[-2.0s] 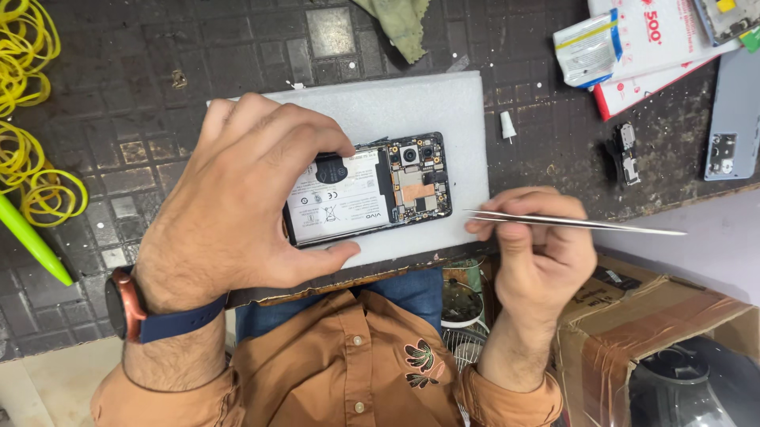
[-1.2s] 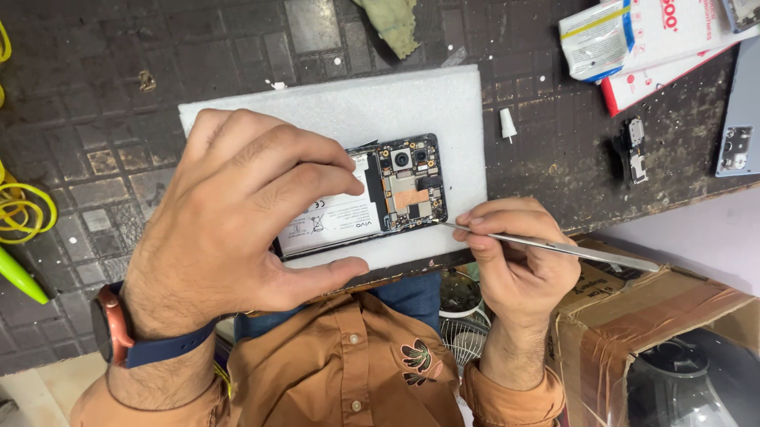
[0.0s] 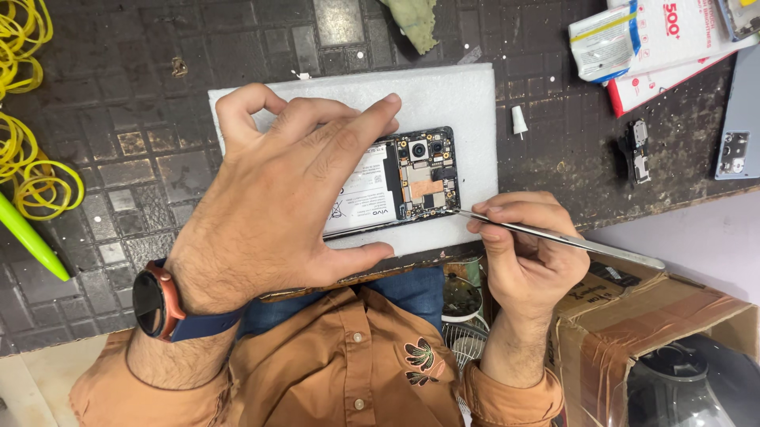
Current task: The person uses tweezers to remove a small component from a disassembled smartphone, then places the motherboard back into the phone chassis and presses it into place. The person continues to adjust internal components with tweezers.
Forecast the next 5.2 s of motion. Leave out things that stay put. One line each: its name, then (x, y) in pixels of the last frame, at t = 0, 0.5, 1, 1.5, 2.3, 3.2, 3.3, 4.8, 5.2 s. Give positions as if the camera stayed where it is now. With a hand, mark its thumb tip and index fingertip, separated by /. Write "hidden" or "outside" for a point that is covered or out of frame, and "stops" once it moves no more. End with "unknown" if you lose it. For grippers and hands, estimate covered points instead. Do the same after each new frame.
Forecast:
left hand: (388, 259)/(390, 99) (388, 254)/(388, 95) (391, 239)/(369, 83) (390, 241)/(371, 83) (435, 223)/(430, 205) (435, 214)/(422, 214) (435, 214)/(422, 213) (439, 218)/(428, 214) (423, 226)/(437, 211)
right hand: (486, 219)/(499, 209) (488, 220)/(501, 210) (487, 220)/(501, 210) (488, 223)/(502, 209) (484, 218)/(499, 210) (482, 225)/(500, 213) (479, 224)/(498, 214) (473, 217)/(494, 213) (469, 214)/(490, 211)

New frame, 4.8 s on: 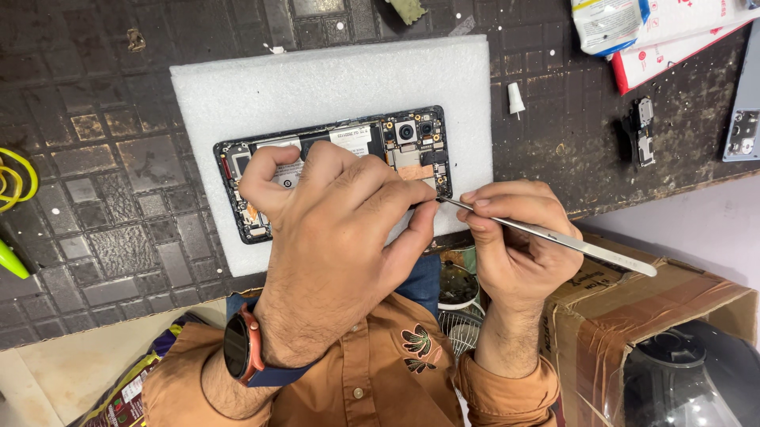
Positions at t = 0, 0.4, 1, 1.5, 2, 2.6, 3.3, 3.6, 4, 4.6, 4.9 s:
left hand: (430, 208)/(418, 203) (413, 216)/(427, 200) (407, 217)/(428, 199) (405, 221)/(426, 202) (404, 215)/(424, 201) (408, 214)/(422, 202) (403, 212)/(422, 201) (410, 209)/(422, 203) (408, 215)/(425, 205) stops

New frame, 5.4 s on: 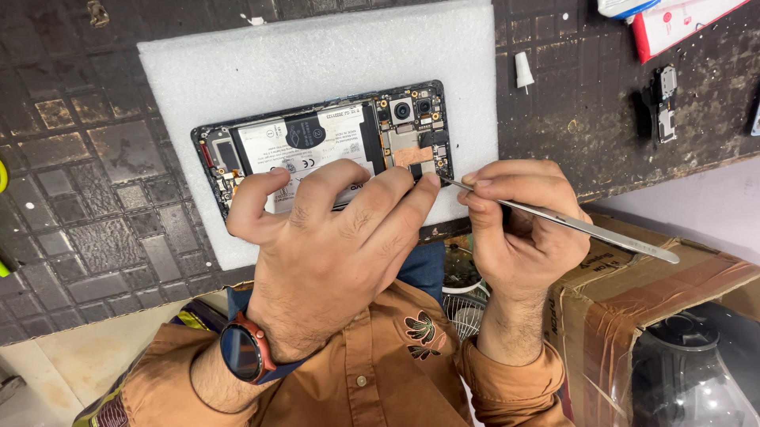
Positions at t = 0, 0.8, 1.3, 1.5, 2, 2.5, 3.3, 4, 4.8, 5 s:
metal tweezers: (562, 219) (561, 218) (575, 209) (575, 208) (571, 212) (537, 216) (541, 219) (513, 264) (512, 257) (512, 250)
left hand: (405, 203)/(423, 180) (401, 199)/(417, 185) (402, 196)/(421, 179) (408, 195)/(420, 173) (407, 208)/(387, 176) (401, 203)/(389, 188) (402, 199)/(393, 191) (393, 204)/(392, 187) stops
right hand: (472, 180)/(491, 180) (472, 179)/(491, 179) (490, 182)/(506, 182) (488, 181)/(507, 181) (480, 192)/(499, 185) (440, 197)/(462, 189) (444, 192)/(466, 197) (443, 227)/(470, 219) (443, 215)/(461, 212) (443, 208)/(459, 206)

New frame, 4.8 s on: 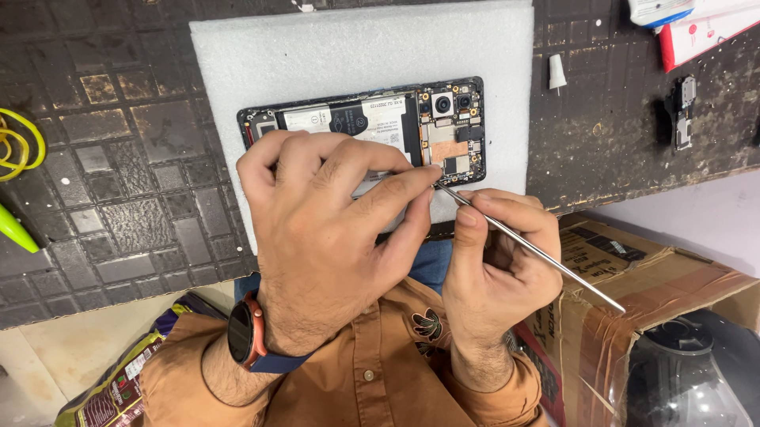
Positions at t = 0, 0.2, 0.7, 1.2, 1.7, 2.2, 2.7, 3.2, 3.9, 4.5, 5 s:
metal tweezers: (534, 250) (535, 244) (566, 242) (582, 167) (571, 172) (574, 169) (568, 172) (572, 171) (569, 172) (581, 160) (568, 166)
left hand: (425, 192)/(428, 177) (430, 185)/(428, 173) (427, 179)/(420, 170) (425, 185)/(419, 175) (425, 183)/(419, 176) (425, 182)/(419, 175) (422, 179)/(418, 172) (423, 182)/(418, 174) (423, 198)/(420, 173) (420, 192)/(420, 181) (414, 216)/(424, 197)
right hand: (467, 207)/(484, 205) (467, 201)/(482, 199) (491, 197)/(509, 191) (482, 182)/(494, 160) (468, 189)/(483, 168) (466, 183)/(484, 165) (465, 183)/(482, 169) (466, 183)/(483, 165) (465, 182)/(481, 166) (475, 171)/(491, 158) (465, 183)/(481, 164)

